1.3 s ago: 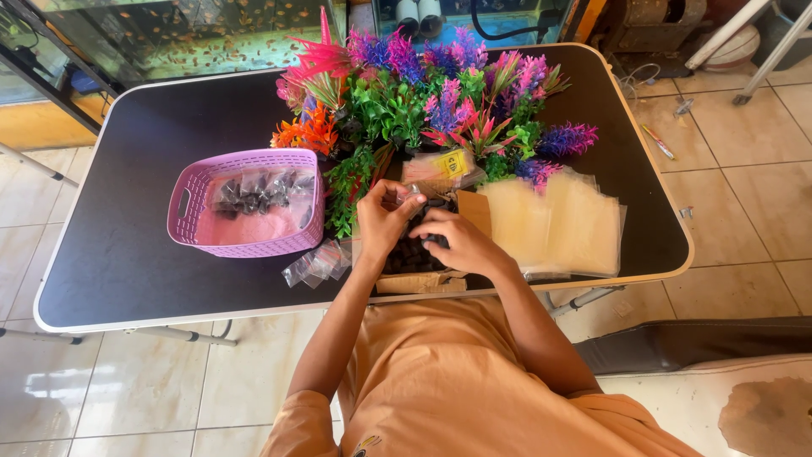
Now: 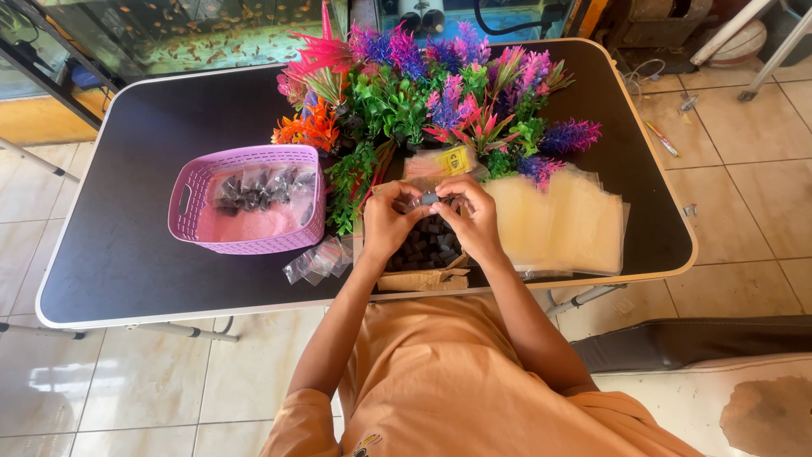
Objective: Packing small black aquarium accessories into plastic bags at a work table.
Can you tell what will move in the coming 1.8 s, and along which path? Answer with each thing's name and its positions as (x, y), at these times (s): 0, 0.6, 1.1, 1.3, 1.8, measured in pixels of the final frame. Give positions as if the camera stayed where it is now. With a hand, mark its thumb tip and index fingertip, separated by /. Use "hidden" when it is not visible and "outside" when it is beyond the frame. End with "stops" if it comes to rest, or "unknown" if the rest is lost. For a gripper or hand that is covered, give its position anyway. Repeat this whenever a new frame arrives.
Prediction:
right hand: (431, 202)/(437, 192) (433, 204)/(435, 199) (447, 194)/(447, 190) (438, 201)/(438, 193) (437, 204)/(434, 196)

